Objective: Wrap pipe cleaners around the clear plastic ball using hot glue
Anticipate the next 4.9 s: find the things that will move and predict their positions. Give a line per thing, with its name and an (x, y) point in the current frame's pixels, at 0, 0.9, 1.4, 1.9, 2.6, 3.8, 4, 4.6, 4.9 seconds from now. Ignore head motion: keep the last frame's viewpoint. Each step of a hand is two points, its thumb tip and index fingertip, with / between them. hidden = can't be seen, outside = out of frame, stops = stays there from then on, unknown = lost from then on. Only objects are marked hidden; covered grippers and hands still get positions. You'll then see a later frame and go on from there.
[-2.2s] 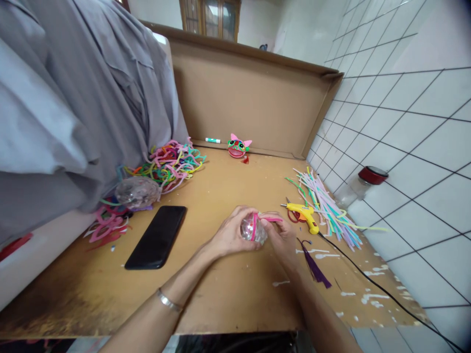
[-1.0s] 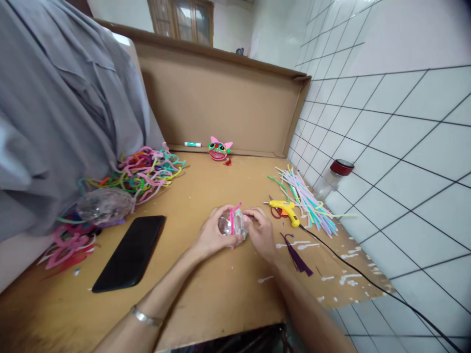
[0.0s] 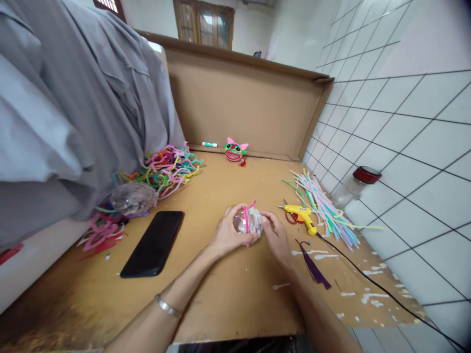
yellow hot glue gun: (302, 215) (302, 215) (302, 215) (300, 215) (301, 209) (282, 207) stops
right hand: (263, 218)/(258, 215) (263, 220)/(264, 217) (261, 222)/(262, 218) (282, 213)/(286, 207) (298, 213)/(308, 214) (282, 214)/(287, 214) stops

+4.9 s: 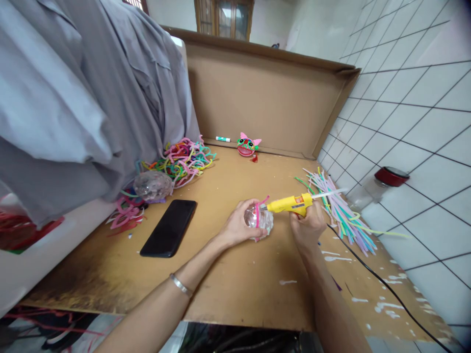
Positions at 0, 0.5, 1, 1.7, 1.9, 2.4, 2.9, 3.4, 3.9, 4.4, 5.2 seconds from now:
yellow hot glue gun: (294, 203) (293, 203) (293, 203) (294, 203) (293, 203) (294, 203) (293, 204) (295, 202) (303, 200) (306, 208) (304, 213)
right hand: (297, 210)/(298, 210) (297, 211)/(299, 212) (296, 211)/(298, 212) (298, 209)/(298, 210) (297, 209)/(298, 211) (298, 208)/(298, 209) (298, 210)/(298, 209) (296, 209)/(298, 212) (295, 204)/(303, 204) (304, 210)/(314, 209) (276, 216)/(269, 214)

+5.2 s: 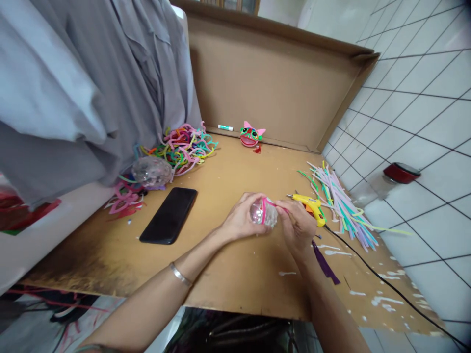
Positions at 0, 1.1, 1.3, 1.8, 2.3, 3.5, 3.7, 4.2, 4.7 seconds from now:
right hand: (280, 208)/(273, 207) (274, 211)/(266, 213) stops

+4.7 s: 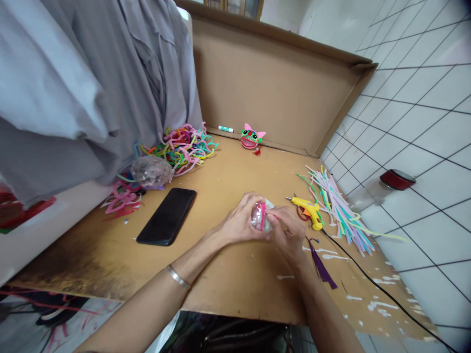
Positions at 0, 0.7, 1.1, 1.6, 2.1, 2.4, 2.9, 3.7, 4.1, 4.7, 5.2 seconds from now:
left hand: (269, 239)/(265, 203) (265, 231)/(265, 205) stops
right hand: (271, 217)/(264, 218) (271, 216)/(265, 214) (271, 215)/(269, 207) (277, 209)/(273, 208) (274, 211)/(269, 211) (276, 209)/(272, 211) (277, 207)/(273, 208) (278, 207)/(273, 208) (279, 207)/(274, 206) (276, 217)/(269, 214) (272, 220)/(268, 219)

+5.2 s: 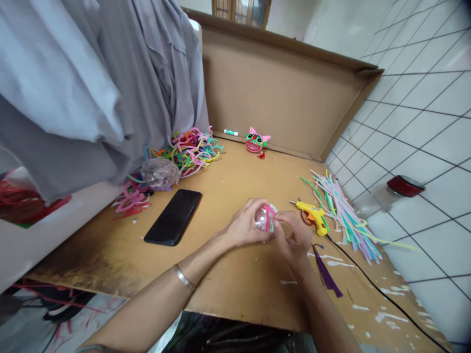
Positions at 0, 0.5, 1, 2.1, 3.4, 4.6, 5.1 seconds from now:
clear plastic ball: (266, 219) (265, 219) (267, 229) (267, 230) (265, 226) (263, 217) (263, 216)
left hand: (270, 233)/(269, 207) (270, 237)/(268, 205) (270, 247)/(273, 214) (272, 249)/(274, 218) (269, 242)/(270, 215) (269, 226)/(262, 204) (269, 226)/(262, 202)
right hand: (277, 223)/(272, 222) (281, 215)/(272, 209) (279, 219)/(272, 221) (278, 226)/(277, 230) (277, 225)/(276, 231) (307, 213)/(323, 218) (309, 211)/(323, 212)

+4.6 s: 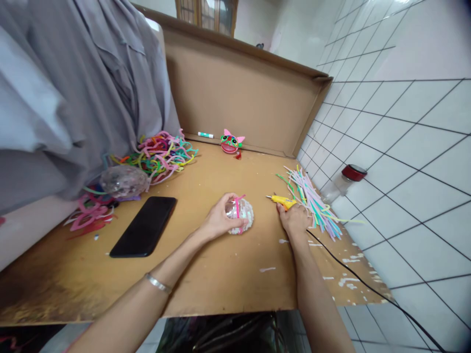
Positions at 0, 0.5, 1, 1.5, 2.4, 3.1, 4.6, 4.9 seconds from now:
yellow hot glue gun: (285, 202) (287, 198) (272, 194) (269, 196) stops
right hand: (282, 205)/(295, 208) (283, 203)/(295, 202) (273, 203)/(278, 206) (272, 204)/(275, 208) stops

